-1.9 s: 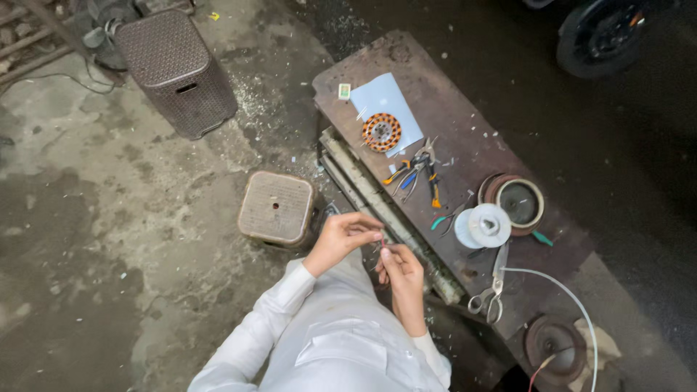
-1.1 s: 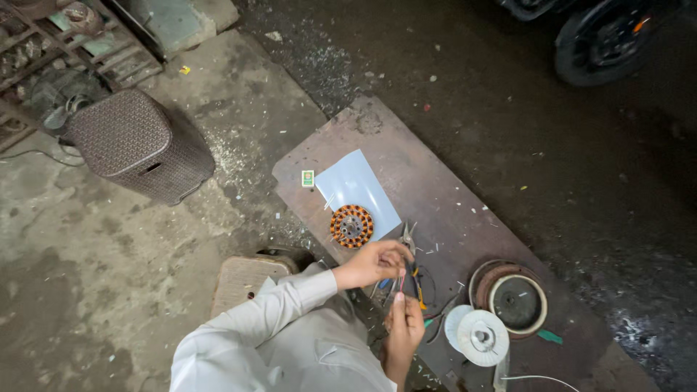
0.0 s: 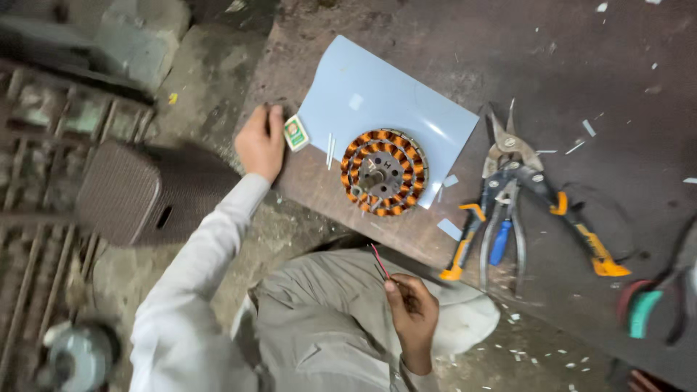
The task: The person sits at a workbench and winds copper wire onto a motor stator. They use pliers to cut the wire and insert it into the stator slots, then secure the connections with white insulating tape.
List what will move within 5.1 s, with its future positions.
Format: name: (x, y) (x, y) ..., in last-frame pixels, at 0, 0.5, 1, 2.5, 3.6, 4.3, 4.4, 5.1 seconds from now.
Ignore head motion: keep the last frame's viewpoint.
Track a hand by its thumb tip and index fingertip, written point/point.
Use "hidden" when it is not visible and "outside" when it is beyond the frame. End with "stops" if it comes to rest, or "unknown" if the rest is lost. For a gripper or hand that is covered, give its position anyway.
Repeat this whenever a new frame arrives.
copper-wound motor stator: (383, 173) (383, 173) (383, 173) (418, 224) (406, 253) stops
short red wire: (380, 262) (305, 283) (272, 313) (338, 377) (454, 342) (523, 377) outside (282, 336)
thin black wire: (378, 272) (348, 274) (326, 286) (390, 320) (515, 276) (549, 240) stops
left hand: (275, 96)/(270, 107) (224, 186)/(231, 186) (267, 305)/(272, 300) (363, 265)/(367, 240) (293, 245)/(300, 234) (296, 239)/(293, 221) (301, 237)/(299, 214) (259, 294)/(272, 281)
right hand: (389, 281)/(391, 275) (297, 307)/(299, 301) (263, 333)/(268, 329) outside/(320, 386) (440, 356)/(443, 355) outside outside (273, 358)/(276, 359)

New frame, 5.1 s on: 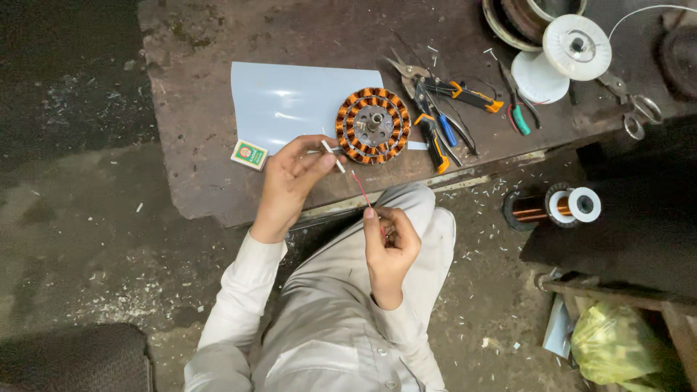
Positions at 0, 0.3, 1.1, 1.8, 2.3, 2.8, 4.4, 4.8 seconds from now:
short red wire: (362, 191) (368, 191) (392, 212) (607, 389) outside outside hidden hidden
white insulating sleeve: (333, 157) (343, 157) (386, 192) outside hidden hidden (484, 45) outside
left hand: (329, 159)/(331, 143) (337, 160)/(341, 142) (383, 197)/(389, 174) outside outside outside unknown
right hand: (368, 211)/(369, 214) (375, 213)/(377, 218) (393, 214)/(392, 211) outside outside outside (488, 63)/(454, 65) outside/(696, 172)

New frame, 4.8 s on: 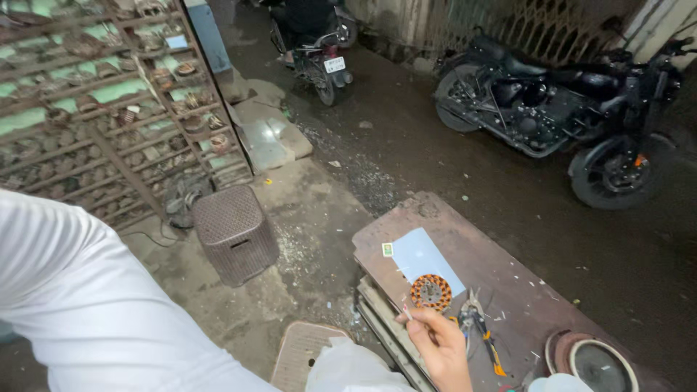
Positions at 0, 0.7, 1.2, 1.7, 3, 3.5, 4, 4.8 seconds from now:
short red wire: hidden hidden (432, 301) hidden (343, 348) (342, 354) (349, 335) hidden
white insulating sleeve: (407, 314) (429, 340) (432, 312) (411, 330) (354, 356) (360, 359) (352, 336) (371, 348)
right hand: (412, 325)/(404, 320) (432, 348)/(425, 340) (432, 327)/(427, 321) (409, 350)/(406, 346) (347, 359)/(353, 364) (346, 358)/(351, 374) (346, 341)/(357, 334) (370, 349)/(371, 348)

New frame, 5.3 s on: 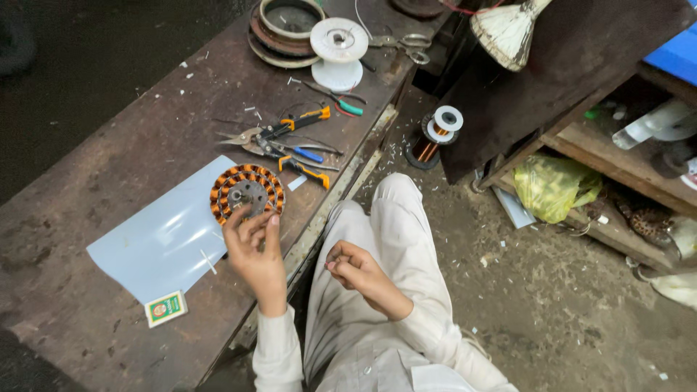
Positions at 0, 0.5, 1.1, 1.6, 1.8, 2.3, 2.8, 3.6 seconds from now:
large white plastic spool: (339, 52) (339, 52) (339, 52) (339, 52) (339, 52) (351, 17) outside (389, 0)
left hand: (273, 220)/(247, 208) (254, 248)/(229, 244) (255, 218)/(248, 214) (229, 228)/(215, 224) (227, 196)/(200, 185) (232, 208)/(248, 196) (237, 197)/(253, 197) (252, 185)/(251, 197)
right hand: (330, 266)/(330, 268) (341, 263)/(342, 265) (389, 229)/(388, 228) (388, 113)/(391, 125) (361, 46)/(357, 69) outside/(339, 1) (345, 10)/(361, 11) (369, 37)/(374, 25)

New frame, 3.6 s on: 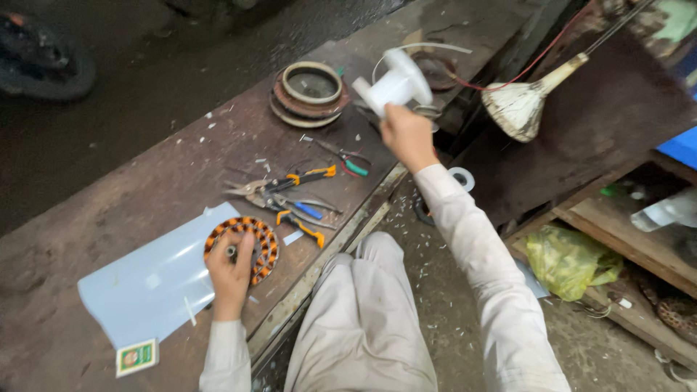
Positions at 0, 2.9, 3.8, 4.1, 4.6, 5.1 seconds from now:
copper-wound motor stator: (242, 252) (250, 260) (226, 252) (232, 253) (241, 254) (241, 247)
large white plastic spool: (393, 88) (261, 279) stops
short red wire: hidden outside (356, 341) stops
left hand: (248, 237)/(246, 249) (213, 213)/(215, 257) (148, 199)/(155, 239) (167, 203)/(174, 244) (233, 211)/(232, 242) (232, 221)/(237, 226)
right hand: (375, 114)/(380, 104) outside (358, 283)/(364, 287) (355, 287)/(362, 290) (354, 282)/(359, 288) (341, 287)/(344, 289)

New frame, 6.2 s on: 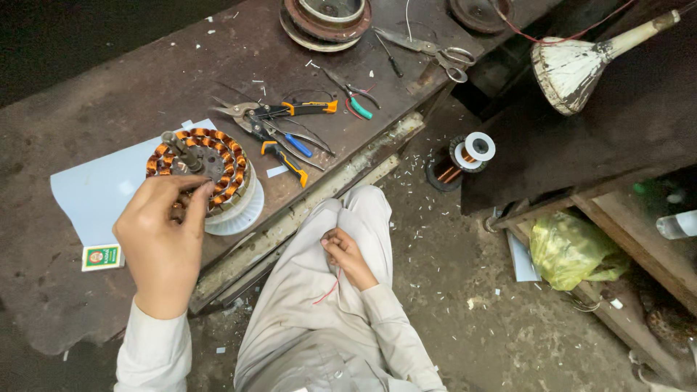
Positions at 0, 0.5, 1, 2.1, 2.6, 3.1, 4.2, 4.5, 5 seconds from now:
copper-wound motor stator: (199, 174) (198, 170) (197, 163) (196, 159) (211, 155) (203, 158) (204, 140) (208, 140) (190, 146)
short red wire: (328, 291) (328, 289) (284, 208) (224, 187) (216, 181) (217, 180) (216, 153) (221, 151) hidden
left hand: (207, 188)/(199, 181) (223, 217)/(209, 210) (205, 195)/(197, 185) (202, 193)/(200, 180) (209, 171)/(201, 151) (204, 182)/(206, 177) (209, 150)/(204, 146) (216, 155)/(211, 150) (222, 177)/(222, 164)
right hand: (317, 237)/(318, 236) (317, 237)/(319, 235) (284, 216)/(285, 204) (222, 189)/(225, 177) (217, 191)/(211, 176) (219, 188)/(218, 177) (220, 160)/(222, 151) (227, 156)/(227, 149) (236, 157)/(236, 150)

